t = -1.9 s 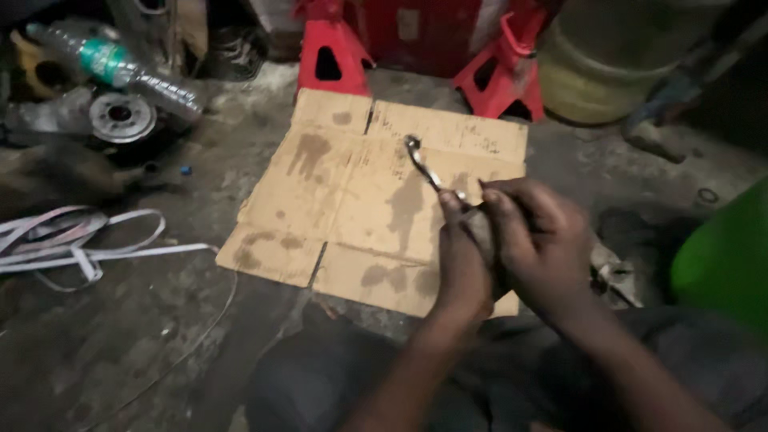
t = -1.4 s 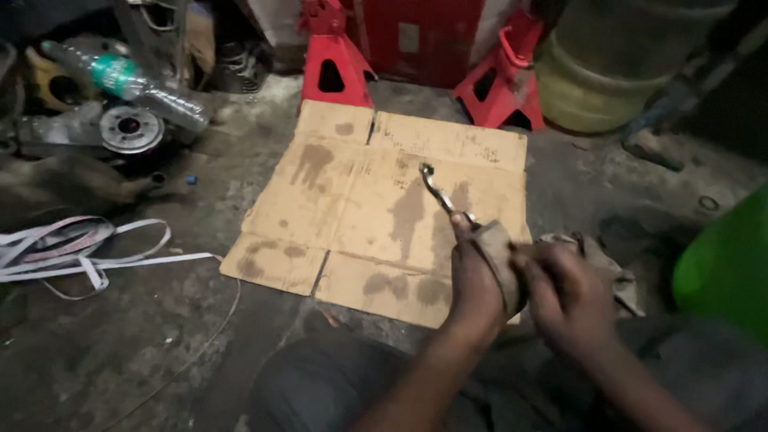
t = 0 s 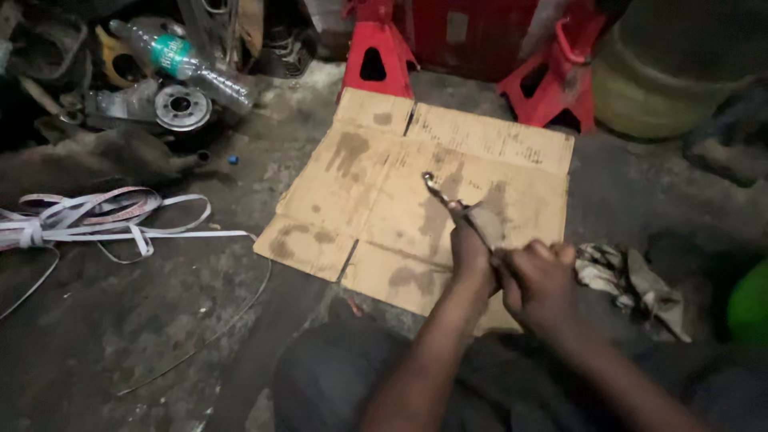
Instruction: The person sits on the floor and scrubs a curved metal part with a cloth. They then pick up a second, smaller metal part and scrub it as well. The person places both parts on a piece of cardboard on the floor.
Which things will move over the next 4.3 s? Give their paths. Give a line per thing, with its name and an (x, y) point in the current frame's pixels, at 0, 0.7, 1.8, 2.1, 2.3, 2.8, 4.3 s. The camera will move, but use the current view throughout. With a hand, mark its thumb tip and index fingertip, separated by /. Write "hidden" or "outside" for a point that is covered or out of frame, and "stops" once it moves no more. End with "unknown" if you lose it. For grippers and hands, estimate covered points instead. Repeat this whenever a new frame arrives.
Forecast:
curved metal brake shoe with lever: (485, 228) (480, 226) (451, 222) (454, 228) (463, 235) (469, 186) (463, 220)
dirty beige cloth rag: (626, 283) (626, 283) (626, 283) (603, 285) (634, 284) (497, 199) (463, 200)
small reddish sandpaper piece: (499, 253) hidden (518, 250) hidden hidden hidden hidden
left hand: (454, 207)/(493, 217) (447, 204)/(484, 202) (413, 186)/(431, 203) (416, 191)/(434, 209) (426, 190)/(443, 206) (483, 191)/(499, 208) (431, 195)/(465, 194)
right hand: (501, 257)/(496, 247) (493, 243)/(487, 230) (519, 259)/(524, 251) (575, 260)/(578, 252) (579, 273)/(583, 265) (506, 197)/(502, 180) (491, 219)/(489, 197)

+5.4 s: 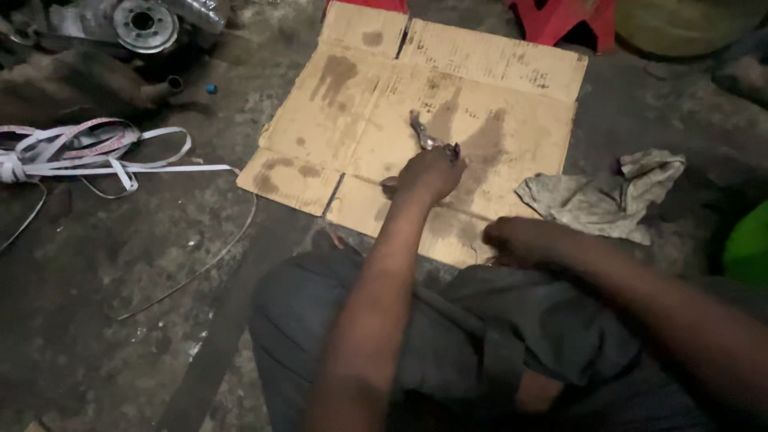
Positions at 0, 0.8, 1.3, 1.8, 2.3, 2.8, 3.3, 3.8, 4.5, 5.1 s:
curved metal brake shoe with lever: (439, 154) (480, 191) (485, 154) (474, 143) (475, 139) (474, 142) (470, 139) (474, 136) (470, 164) (470, 164)
small reddish sandpaper piece: hidden (514, 176) (530, 144) (504, 137) (500, 139) (494, 140) (476, 143) (493, 129) (524, 103) (520, 105)
left hand: (460, 163)/(446, 165) (458, 205)/(477, 168) (463, 167)/(449, 178) (479, 196)/(456, 147) (467, 189)/(458, 149) (468, 186)/(458, 154) (469, 186)/(461, 154) (478, 182)/(454, 149) (511, 102)/(499, 86) (513, 101)/(512, 93)
right hand: (494, 261)/(490, 241) (514, 170)/(511, 179) (526, 148)/(528, 149) (503, 144)/(509, 144) (499, 158)/(498, 149) (489, 161)/(491, 150) (480, 161)/(478, 151) (482, 160)/(481, 160) (537, 117)/(537, 88) (523, 107)/(527, 99)

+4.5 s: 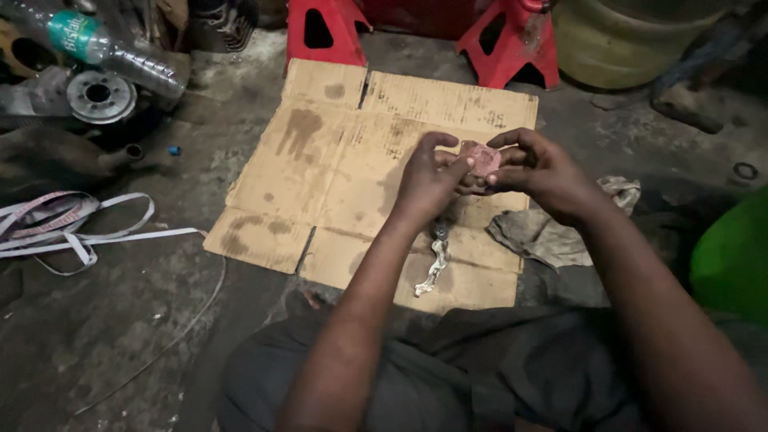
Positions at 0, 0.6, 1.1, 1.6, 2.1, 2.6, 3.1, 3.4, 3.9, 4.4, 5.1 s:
curved metal brake shoe with lever: (444, 216) (444, 216) (444, 216) (444, 216) (442, 189) (434, 187) (442, 185) (439, 183) (438, 190) stops
small reddish sandpaper piece: (481, 160) (477, 164) (488, 151) (463, 181) (490, 181) hidden hidden hidden hidden hidden hidden
left hand: (469, 159)/(455, 144) (470, 162)/(468, 154) (476, 173)/(478, 185) (458, 171)/(456, 183) (449, 218)/(433, 198) (439, 217)/(430, 200) (437, 213)/(435, 194) (437, 211)/(432, 193) (435, 210)/(431, 189) (438, 216)/(432, 201) (440, 216)/(431, 198)
right hand: (496, 173)/(491, 144) (480, 164)/(484, 156) (492, 144)/(482, 152) (460, 183)/(458, 187) (489, 191)/(488, 179) (466, 198)/(460, 189) (449, 201)/(446, 197) (446, 201)/(441, 191) (463, 192)/(456, 188) (460, 203)/(457, 197) (466, 193)/(459, 184)

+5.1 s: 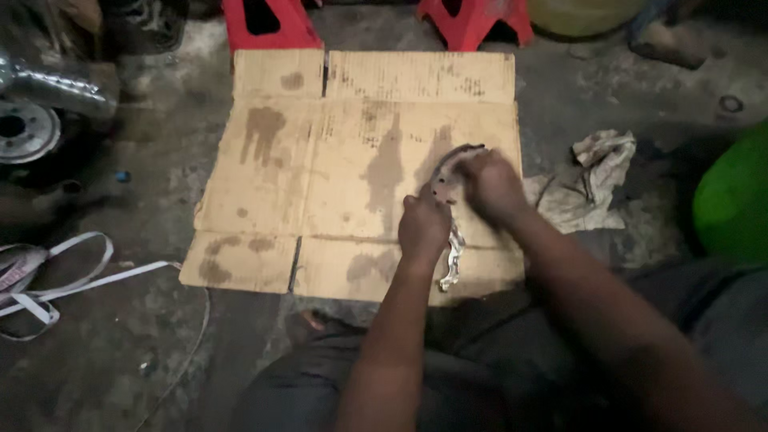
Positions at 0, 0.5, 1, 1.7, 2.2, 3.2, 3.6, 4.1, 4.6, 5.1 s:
curved metal brake shoe with lever: (443, 181) (442, 179) (442, 181) (440, 186) (441, 182) (450, 175) (448, 189) (442, 190) (430, 191) (433, 190)
small reddish sandpaper piece: hidden hidden hidden hidden hidden (480, 155) (509, 143) (470, 158) (435, 164) (435, 173)
left hand: (443, 204)/(430, 185) (445, 194)/(441, 195) (443, 199)/(430, 182) (443, 206)/(433, 190) (435, 206)/(431, 194) (447, 192)/(440, 195) (456, 218)/(448, 220) (434, 197)/(421, 186) (439, 205)/(404, 171) (435, 192)/(401, 169)
right hand: (469, 176)/(459, 167) (450, 190)/(454, 181) (458, 181)/(453, 178) (456, 191)/(449, 184) (457, 205)/(449, 198) (479, 175)/(473, 161) (510, 158)/(510, 151) (479, 158)/(473, 158) (441, 180)/(431, 165) (441, 180)/(433, 170)

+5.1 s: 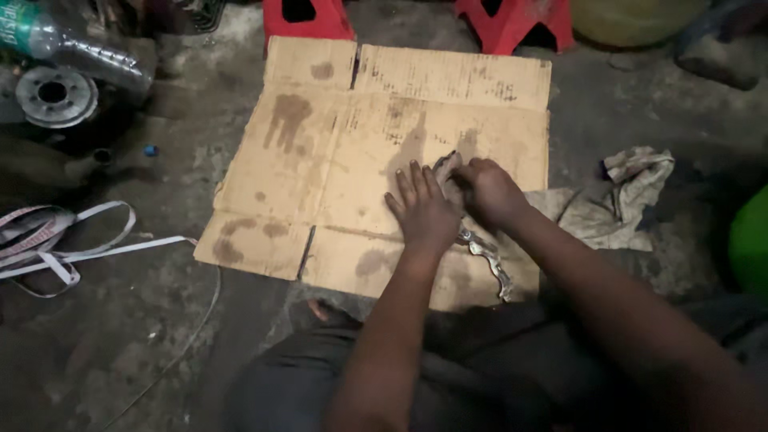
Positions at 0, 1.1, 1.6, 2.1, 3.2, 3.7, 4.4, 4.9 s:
left hand: (455, 195)/(423, 169) (454, 201)/(446, 166) (446, 194)/(439, 165) (445, 200)/(438, 169) (449, 198)/(443, 167) (448, 198)/(439, 165) (447, 201)/(445, 166) (447, 201)/(446, 176)
right hand: (462, 183)/(455, 172) (459, 196)/(453, 161) (459, 201)/(454, 165) (461, 192)/(453, 159) (468, 197)/(451, 176) (467, 204)/(456, 174) (469, 170)/(472, 163) (461, 181)/(465, 171)

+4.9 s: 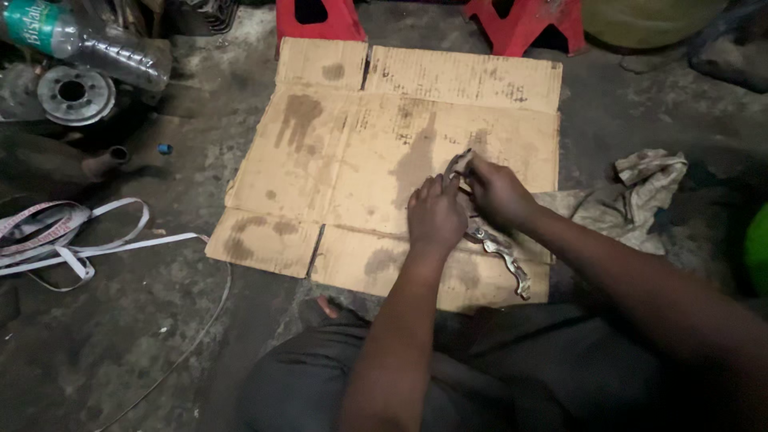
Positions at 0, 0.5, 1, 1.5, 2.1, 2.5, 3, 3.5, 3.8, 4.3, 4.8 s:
curved metal brake shoe with lever: (464, 202) (462, 196) (465, 202) (463, 198) (460, 190) (467, 197) (460, 184) (456, 191) (458, 188) (454, 196) (457, 198)
small reddish sandpaper piece: (464, 172) (457, 177) (459, 178) (476, 160) hidden hidden hidden hidden hidden hidden hidden
left hand: (455, 202)/(454, 176) (456, 194)/(446, 180) (452, 205)/(444, 169) (452, 202)/(439, 171) (457, 202)/(442, 173) (454, 199)/(443, 169) (456, 200)/(444, 167) (452, 203)/(439, 174) (459, 201)/(442, 170) (449, 200)/(439, 169) (443, 203)/(436, 173)
right hand: (469, 181)/(473, 172) (470, 200)/(457, 175) (470, 192)/(457, 177) (476, 191)/(464, 174) (477, 185)/(471, 190) (481, 191)/(467, 173) (469, 178)/(464, 183) (462, 190)/(452, 174) (462, 203)/(450, 183) (460, 185)/(460, 174) (470, 188)/(466, 179)

